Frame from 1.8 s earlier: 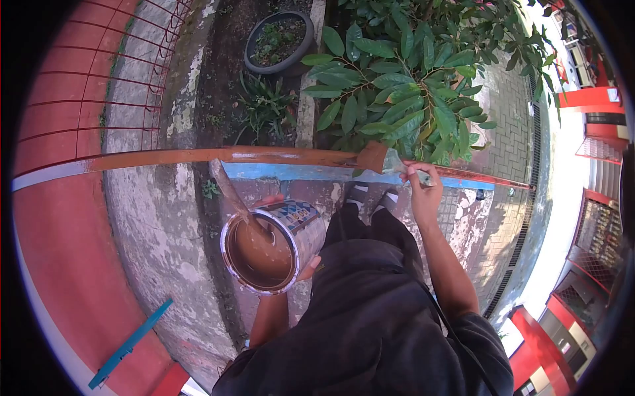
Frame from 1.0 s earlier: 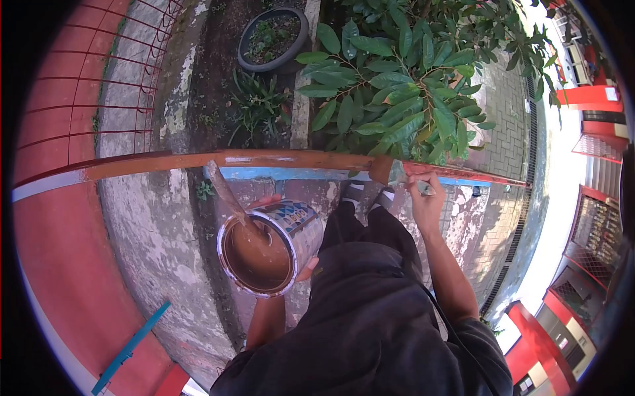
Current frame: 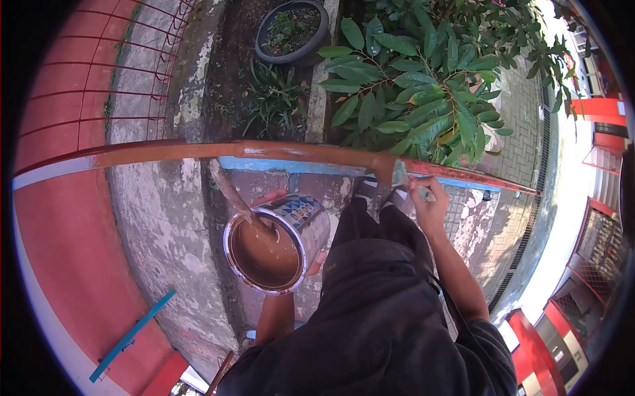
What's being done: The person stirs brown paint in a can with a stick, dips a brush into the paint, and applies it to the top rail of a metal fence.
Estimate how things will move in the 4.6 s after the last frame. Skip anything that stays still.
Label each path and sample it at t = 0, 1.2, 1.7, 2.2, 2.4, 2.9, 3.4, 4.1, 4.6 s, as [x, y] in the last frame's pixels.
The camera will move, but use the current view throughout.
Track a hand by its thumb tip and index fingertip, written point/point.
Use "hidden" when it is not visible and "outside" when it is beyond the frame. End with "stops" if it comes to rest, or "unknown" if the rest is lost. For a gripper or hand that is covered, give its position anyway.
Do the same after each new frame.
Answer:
open can of brown paint: [275, 243] [258, 250] [274, 250] [287, 251] [295, 251] [291, 246] [292, 243] [309, 249] [329, 253]
paintbrush with pale green handle: [400, 175] [357, 171] [411, 180] [436, 188] [414, 185] [422, 178] [427, 182] [428, 177] [469, 190]
wooden stirring stick: [236, 198] [221, 206] [234, 204] [245, 202] [253, 201] [255, 194] [261, 192] [277, 193] [288, 196]
left hand: [330, 249]/[267, 195] [307, 260]/[248, 209] unknown
right hand: [413, 186]/[417, 186] [368, 181]/[374, 179] [419, 189]/[423, 188] [444, 196]/[448, 198] [433, 186]/[437, 198] [438, 172]/[437, 188] [452, 177]/[446, 195] [446, 171]/[442, 184] [481, 184]/[476, 195]

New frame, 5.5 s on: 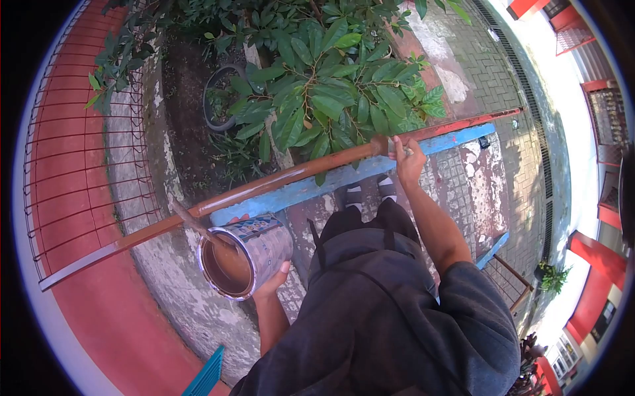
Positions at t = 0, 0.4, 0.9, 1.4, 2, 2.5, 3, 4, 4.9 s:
open can of brown paint: [244, 255] [249, 252] [259, 247] [263, 246] [276, 246] [293, 248] [322, 249] [341, 257] [312, 261]
paintbrush with pale green handle: [391, 148] [425, 150] [412, 148] [395, 168] [424, 136] [419, 142] [442, 130] [432, 128] [428, 133]
wooden stirring stick: [198, 226] [204, 223] [216, 218] [220, 213] [229, 212] [241, 215] [267, 215] [287, 228] [277, 228]
left hand: [288, 263]/[228, 223] [292, 261]/[232, 223] [305, 258]/[243, 215] [310, 255]/[250, 213] [322, 251]/[253, 211] [341, 254]/[266, 215] [365, 259]/[296, 220] [386, 257]/[312, 224] [354, 263]/[290, 224]
right hand: [396, 138]/[403, 153] [433, 144]/[433, 153] [412, 153]/[417, 157] [408, 163]/[409, 171] [433, 138]/[437, 138] [437, 140]/[438, 136] [451, 126]/[454, 124] [443, 122]/[445, 120] [438, 126]/[442, 124]

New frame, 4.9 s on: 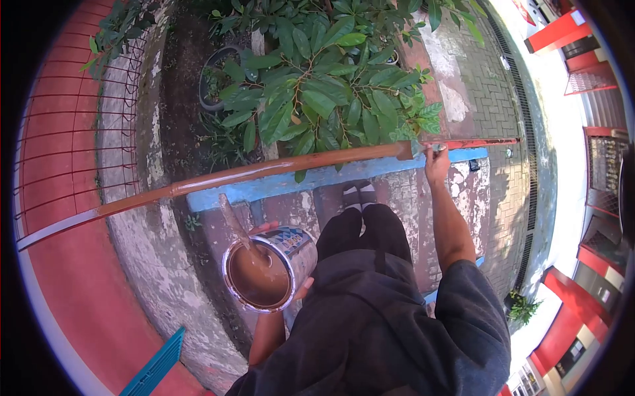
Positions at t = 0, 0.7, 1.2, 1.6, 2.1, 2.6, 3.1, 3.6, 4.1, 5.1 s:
open can of brown paint: [269, 268] [270, 237] [329, 226] [389, 246] [405, 247] [382, 229] [372, 194] [354, 173] [358, 172] [411, 203]
paintbrush with pale green handle: [418, 149] [415, 158] [366, 153] [436, 183] [459, 198] [438, 168] [414, 147] [388, 136] [393, 129] [440, 143]
wooden stirring stick: [238, 229] [245, 202] [307, 191] [383, 213] [400, 215] [359, 197] [332, 182] [309, 171] [313, 162] [376, 182]
left hand: [312, 277]/[252, 227] [313, 249]/[263, 203] [359, 236]/[326, 204] [412, 259]/[378, 234] [427, 260]/[401, 238] [411, 237]/[381, 215] [402, 194]/[349, 171] [385, 173]/[328, 158] [387, 174]/[331, 156] [436, 205]/[385, 182]
right hand: [429, 145]/[433, 143] [431, 162]/[435, 159] [385, 153]/[389, 147] [454, 185]/[456, 182] [477, 201]/[477, 197] [457, 162]/[456, 158] [433, 136]/[431, 134] [407, 123]/[404, 124] [408, 117]/[407, 117] [453, 142]/[454, 139]

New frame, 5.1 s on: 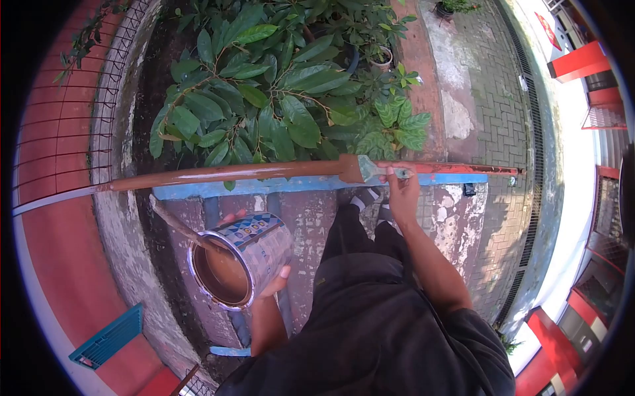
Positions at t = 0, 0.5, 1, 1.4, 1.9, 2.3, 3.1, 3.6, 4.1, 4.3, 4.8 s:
open can of brown paint: [240, 259] [267, 285] [282, 292] [282, 284] [305, 296] [293, 267] [294, 246] [311, 230] [348, 229] [371, 234] [413, 254]
paintbrush with pale green handle: [369, 169] [418, 176] [367, 173] [422, 174] [452, 183] [440, 196] [443, 189] [426, 175] [428, 175] [432, 183] [446, 174]
wooden stirring stick: [184, 228] [213, 253] [226, 264] [234, 249] [257, 264] [260, 225] [265, 199] [283, 196] [312, 204] [336, 212] [385, 233]
left hand: [286, 269]/[212, 225] [314, 291]/[243, 250] [328, 298]/[257, 258] [331, 284]/[294, 255] [346, 300]/[291, 263] [331, 281]/[297, 244] [333, 260]/[288, 211] [350, 241]/[305, 196] [379, 233]/[332, 200] [398, 238]/[354, 207] [434, 255]/[397, 230]
right hand: [391, 170]/[394, 165] [429, 178]/[433, 175] [379, 174]/[383, 169] [431, 173]/[434, 171] [462, 189]/[465, 185] [456, 193]/[455, 190] [467, 191]/[460, 191] [453, 171]/[446, 176] [445, 171]/[442, 175] [448, 175]/[446, 179] [465, 168]/[460, 168]

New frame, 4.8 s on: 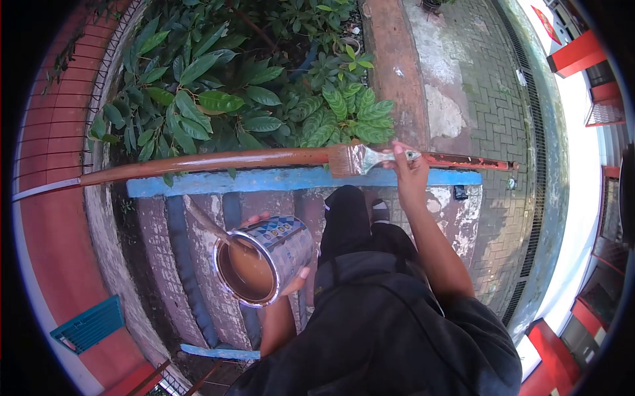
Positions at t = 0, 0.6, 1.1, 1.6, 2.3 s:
open can of brown paint: [263, 260] [274, 283] [270, 294] [280, 293] [288, 286]
paintbrush with pale green handle: [368, 158] [391, 161] [321, 175] [388, 171] [382, 169]
wooden stirring stick: [212, 226] [231, 253] [232, 264] [244, 262] [254, 252]
left hand: [307, 269]/[239, 224] [318, 288]/[251, 252] [312, 293]/[248, 266] [321, 295]/[262, 262] [332, 293]/[269, 254]
right hand: [396, 148]/[391, 149] [409, 155]/[409, 158] [340, 173]/[349, 174] [401, 173]/[406, 177] [400, 166]/[406, 170]

